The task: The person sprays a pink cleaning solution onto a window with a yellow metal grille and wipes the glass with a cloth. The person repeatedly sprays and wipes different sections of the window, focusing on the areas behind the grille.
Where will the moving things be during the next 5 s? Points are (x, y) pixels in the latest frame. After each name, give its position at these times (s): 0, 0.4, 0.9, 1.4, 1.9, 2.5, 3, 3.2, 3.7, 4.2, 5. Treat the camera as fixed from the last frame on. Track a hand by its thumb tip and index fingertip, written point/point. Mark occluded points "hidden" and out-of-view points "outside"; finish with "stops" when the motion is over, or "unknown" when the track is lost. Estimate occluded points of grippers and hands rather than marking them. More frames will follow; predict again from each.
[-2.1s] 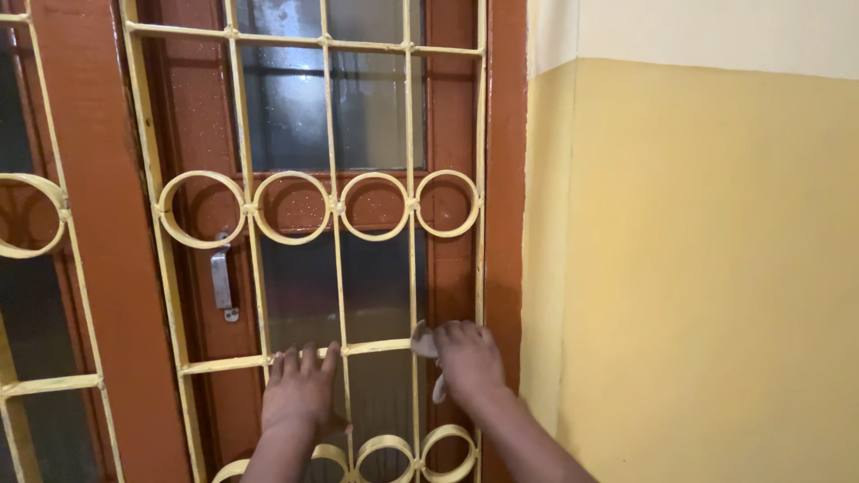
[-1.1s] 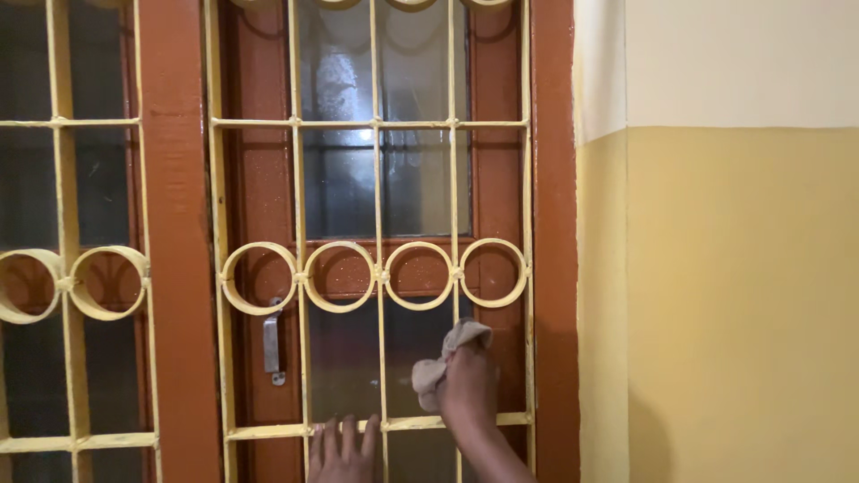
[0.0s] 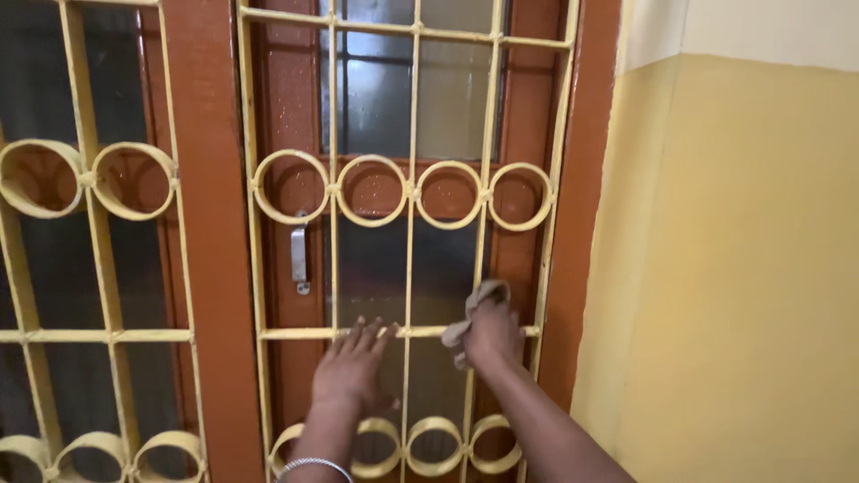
beige cleaning cloth: (471, 319) (446, 243) (413, 281) (366, 249) (353, 289) (269, 274) (206, 193) (195, 157) (182, 60) (176, 11) outside
left hand: (396, 407)/(396, 320) (210, 285)/(245, 193) (215, 253)/(218, 142) (164, 257)/(160, 138) (154, 275)/(169, 193) (142, 285)/(163, 200) (170, 244)/(197, 205) (182, 228)/(195, 207) (123, 179)/(148, 138) (39, 86)/outside (10, 63)/outside
right hand: (474, 327)/(481, 311) (444, 245)/(448, 228) (412, 289)/(426, 275) (363, 262)/(370, 251) (353, 301)/(360, 293) (267, 273)/(285, 258) (173, 221)/(210, 180) (186, 186)/(201, 134) (189, 85)/(176, 23) (181, 31)/outside outside

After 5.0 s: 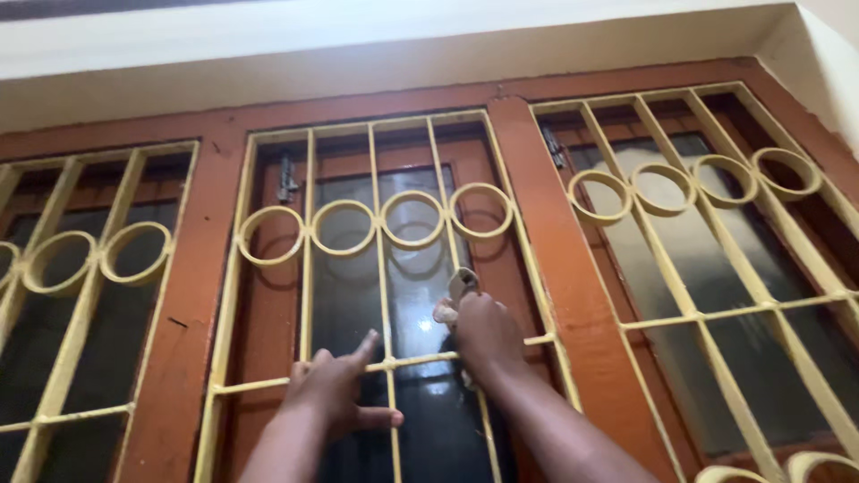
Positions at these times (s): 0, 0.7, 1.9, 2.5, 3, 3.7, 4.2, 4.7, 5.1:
beige cleaning cloth: (456, 302) (449, 261) (379, 337) (381, 270) (379, 271) (391, 338) (324, 322) (324, 277) (319, 307)
left hand: (401, 426)/(370, 322) (406, 431)/(371, 359) (321, 401)/(286, 302) (257, 396)/(240, 277) (255, 309)/(224, 261) (208, 336)/(222, 291) (234, 358)/(208, 278) (234, 360)/(211, 281) (232, 353)/(205, 283)
right hand: (447, 305)/(464, 316) (445, 270)/(463, 278) (378, 334)/(397, 315) (367, 276)/(399, 268) (394, 269)/(403, 267) (389, 341)/(409, 329) (328, 308)/(316, 313) (335, 278)/(347, 274) (325, 313)/(343, 297)

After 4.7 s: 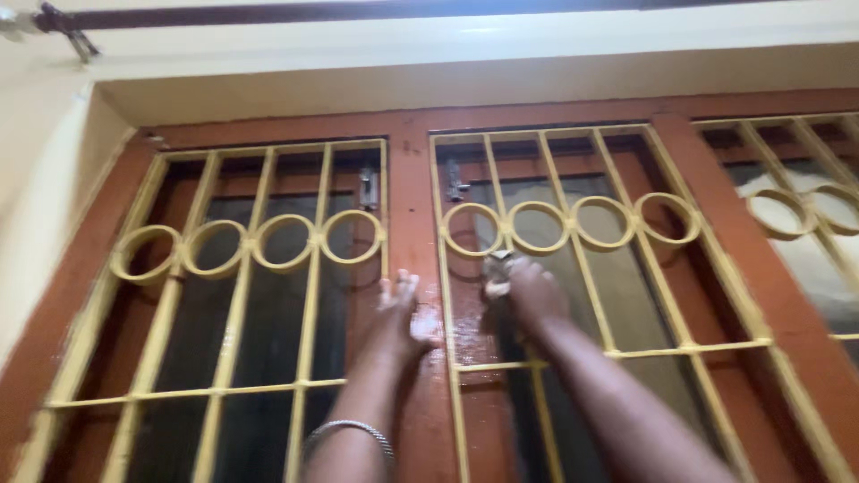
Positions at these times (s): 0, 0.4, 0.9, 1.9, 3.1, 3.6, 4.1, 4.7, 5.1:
beige cleaning cloth: (498, 274) (507, 302) (582, 382) outside (703, 480) outside outside outside outside
left hand: (440, 346)/(414, 272) (437, 339)/(413, 272) (525, 401)/(526, 352) (560, 464)/(513, 347) outside/(613, 444) outside outside outside outside
right hand: (511, 276)/(519, 273) (517, 307)/(529, 293) (600, 377)/(581, 353) outside outside/(695, 439) outside outside/(768, 480) outside outside

